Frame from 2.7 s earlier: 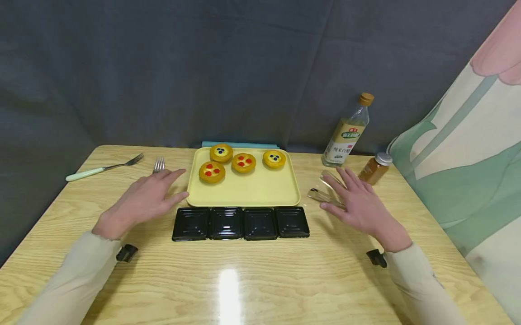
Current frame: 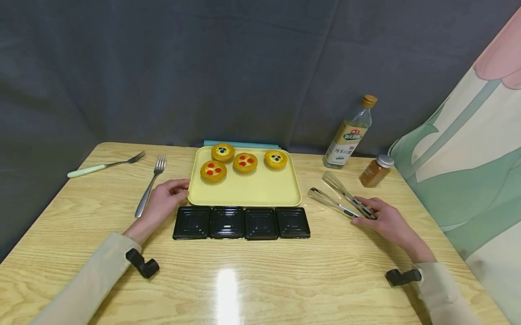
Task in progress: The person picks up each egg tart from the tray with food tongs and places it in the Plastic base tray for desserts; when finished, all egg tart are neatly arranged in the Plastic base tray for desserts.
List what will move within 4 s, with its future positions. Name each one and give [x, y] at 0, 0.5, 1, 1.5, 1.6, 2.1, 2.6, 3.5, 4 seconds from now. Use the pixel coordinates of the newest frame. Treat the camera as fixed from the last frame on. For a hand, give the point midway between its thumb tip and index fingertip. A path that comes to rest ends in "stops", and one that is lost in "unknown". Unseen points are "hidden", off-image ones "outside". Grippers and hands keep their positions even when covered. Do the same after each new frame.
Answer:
metal food tongs: [344, 200] [343, 195] [333, 189] [317, 182] [316, 180] [305, 171] [299, 168] [297, 166] [301, 167]
right hand: [360, 208] [360, 205] [347, 200] [333, 190] [330, 188] [322, 180] [315, 174] stops

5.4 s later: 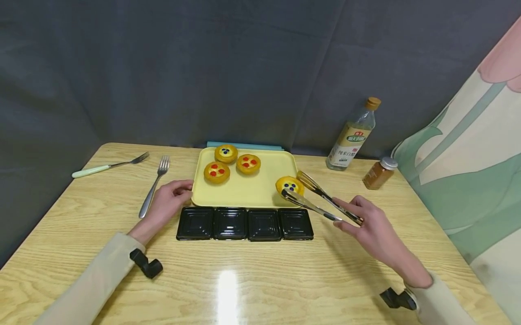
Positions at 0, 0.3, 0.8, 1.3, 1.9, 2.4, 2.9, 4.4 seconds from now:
metal food tongs: [322, 201] [326, 210] [332, 224] [332, 231] [333, 234] [332, 234] [329, 221] [282, 172]
egg tart with blueberries: [290, 188] [293, 195] [295, 208] [296, 215] stops
right hand: [340, 211] [344, 221] [348, 237] [349, 243] [350, 245] [348, 246] [346, 232] [300, 181]

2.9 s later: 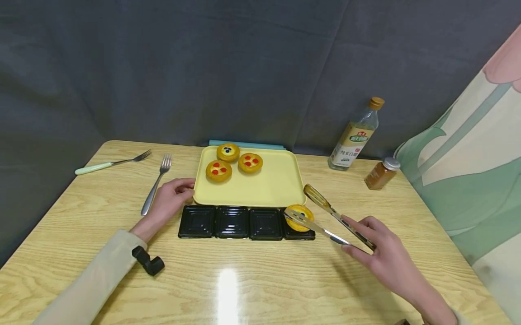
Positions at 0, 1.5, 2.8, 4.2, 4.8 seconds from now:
metal food tongs: [331, 221] [284, 172] [269, 166] [279, 173] [285, 191]
egg tart with red berries: [251, 163] [251, 163] [251, 163] [255, 168] [258, 184]
right hand: [348, 232] [302, 181] [287, 174] [298, 182] [305, 201]

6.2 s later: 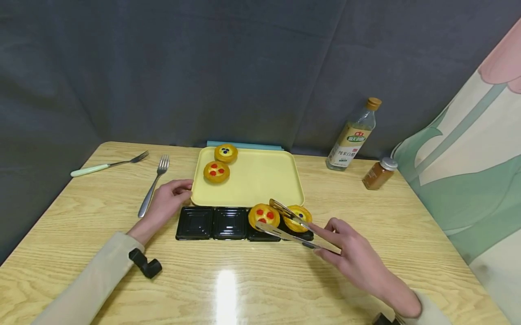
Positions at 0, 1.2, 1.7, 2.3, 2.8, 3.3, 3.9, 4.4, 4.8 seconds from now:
metal food tongs: [296, 228] [299, 213] [284, 197] [263, 185] [253, 177] [243, 176] [237, 175] stops
right hand: [318, 238] [323, 223] [307, 207] [284, 194] [271, 184] [263, 182] [255, 180] stops

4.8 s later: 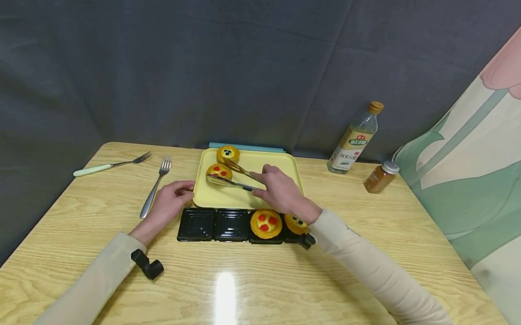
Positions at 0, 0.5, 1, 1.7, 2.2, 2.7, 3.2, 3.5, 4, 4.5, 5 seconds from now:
metal food tongs: [239, 177] [242, 182] [246, 188] [256, 210] [260, 220] [260, 224] [262, 219] [263, 206] [257, 179] [256, 167] [252, 163]
egg tart with red berries: [219, 175] [220, 178] [221, 183] [227, 204] [231, 215] [232, 219] stops
right hand: [257, 183] [261, 187] [266, 196] [277, 217] [282, 227] [283, 230] [284, 226] [285, 215] [278, 188] [274, 174] [270, 170]

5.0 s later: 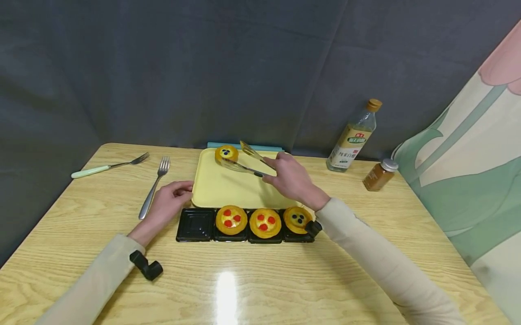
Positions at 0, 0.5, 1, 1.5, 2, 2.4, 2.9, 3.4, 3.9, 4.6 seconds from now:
metal food tongs: [251, 162] [247, 161] [246, 159] [245, 159] [245, 160] [246, 160] [248, 169] [244, 185] [234, 206] [230, 221]
egg tart with blueberries: [226, 154] [226, 154] [226, 154] [227, 155] [226, 156] [225, 155] [223, 161] [215, 178] [201, 201] [195, 219]
right hand: [268, 169] [264, 166] [261, 164] [260, 163] [260, 165] [261, 165] [266, 175] [264, 193] [257, 212] [250, 226]

